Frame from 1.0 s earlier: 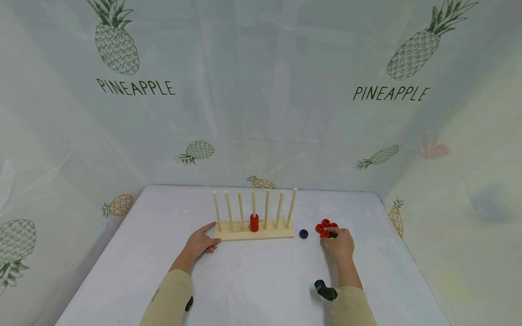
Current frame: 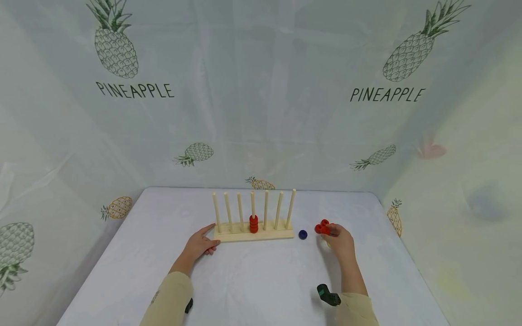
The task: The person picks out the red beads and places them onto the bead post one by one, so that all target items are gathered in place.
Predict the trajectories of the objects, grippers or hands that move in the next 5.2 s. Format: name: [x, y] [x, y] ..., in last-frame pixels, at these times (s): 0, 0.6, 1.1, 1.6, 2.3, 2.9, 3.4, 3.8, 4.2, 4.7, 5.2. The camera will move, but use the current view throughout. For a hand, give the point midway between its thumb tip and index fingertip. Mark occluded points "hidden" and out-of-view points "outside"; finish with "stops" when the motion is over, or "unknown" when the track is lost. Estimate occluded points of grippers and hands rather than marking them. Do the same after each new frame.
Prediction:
red bead: [325, 230] [320, 227] [315, 224] [308, 219] [293, 212] [280, 205] [272, 196] [266, 193] [262, 191] [256, 192] [255, 190]
right hand: [329, 234] [322, 230] [317, 226] [309, 221] [293, 215] [279, 208] [270, 200] [264, 196] [260, 194] [255, 194] [253, 192]

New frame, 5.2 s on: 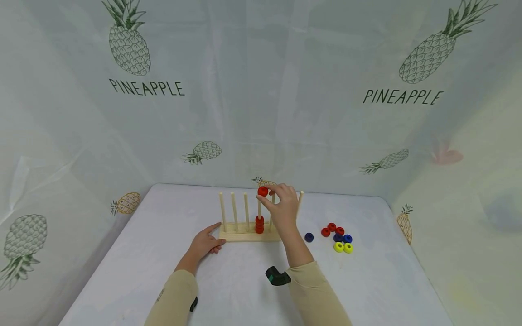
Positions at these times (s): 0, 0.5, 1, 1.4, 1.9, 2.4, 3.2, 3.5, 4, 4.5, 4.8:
red bead: [263, 191] [262, 190] [261, 190] [260, 192] [259, 193] [260, 194] [260, 216] stops
right hand: [261, 193] [260, 192] [259, 191] [257, 192] [257, 194] [257, 196] [258, 198] [260, 198] [264, 198] [275, 199] [283, 204]

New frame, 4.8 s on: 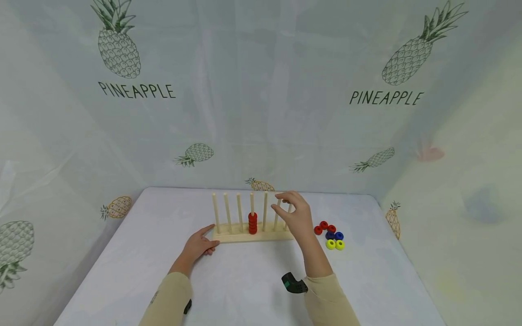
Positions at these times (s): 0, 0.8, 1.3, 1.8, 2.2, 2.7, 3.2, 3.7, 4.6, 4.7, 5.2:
right hand: [274, 203] [295, 212] [305, 216] [310, 220] [312, 224] [314, 228] [318, 231] stops

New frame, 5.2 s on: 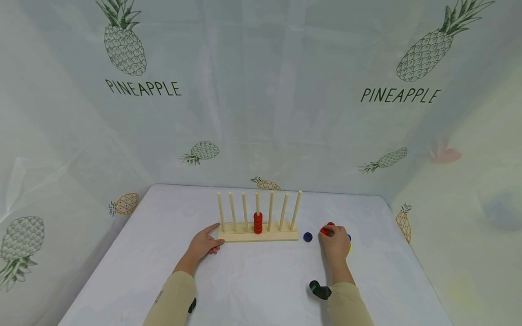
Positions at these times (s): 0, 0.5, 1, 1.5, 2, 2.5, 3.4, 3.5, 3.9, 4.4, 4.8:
red bead: [325, 231] [325, 231] [326, 230] [328, 229] [326, 229] [323, 230] [316, 218] [315, 217] [308, 215] [293, 213] [284, 208]
right hand: [327, 233] [328, 233] [329, 233] [330, 232] [329, 233] [325, 232] [316, 220] [315, 219] [305, 218] [291, 215] [282, 209]

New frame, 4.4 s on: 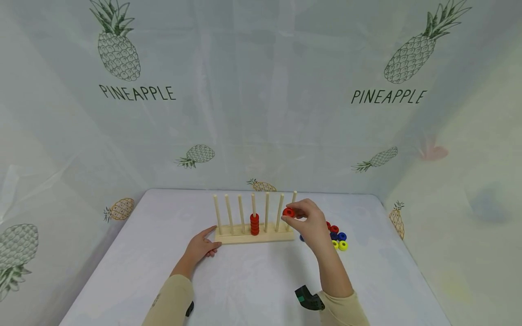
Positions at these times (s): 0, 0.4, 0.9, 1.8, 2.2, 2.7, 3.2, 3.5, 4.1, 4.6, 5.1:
red bead: [289, 213] [280, 208] [272, 198] [260, 194] [258, 193] [258, 193] [255, 193] stops
right hand: [286, 214] [277, 209] [268, 200] [259, 196] [259, 196] [259, 197] [258, 198] [257, 198] stops

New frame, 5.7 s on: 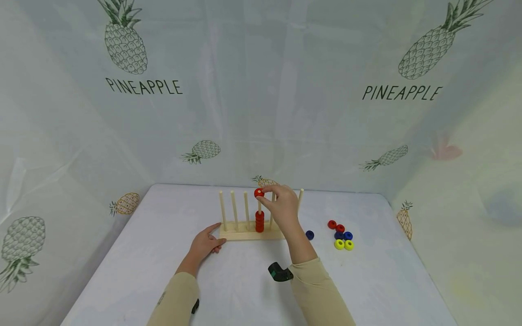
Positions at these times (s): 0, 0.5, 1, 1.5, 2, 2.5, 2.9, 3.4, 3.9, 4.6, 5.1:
red bead: [259, 193] [259, 194] [260, 210] stops
right hand: [260, 195] [260, 197] [261, 199] [262, 197] [266, 198] [283, 202] [297, 207] [311, 213] [324, 219] [331, 226] [337, 228]

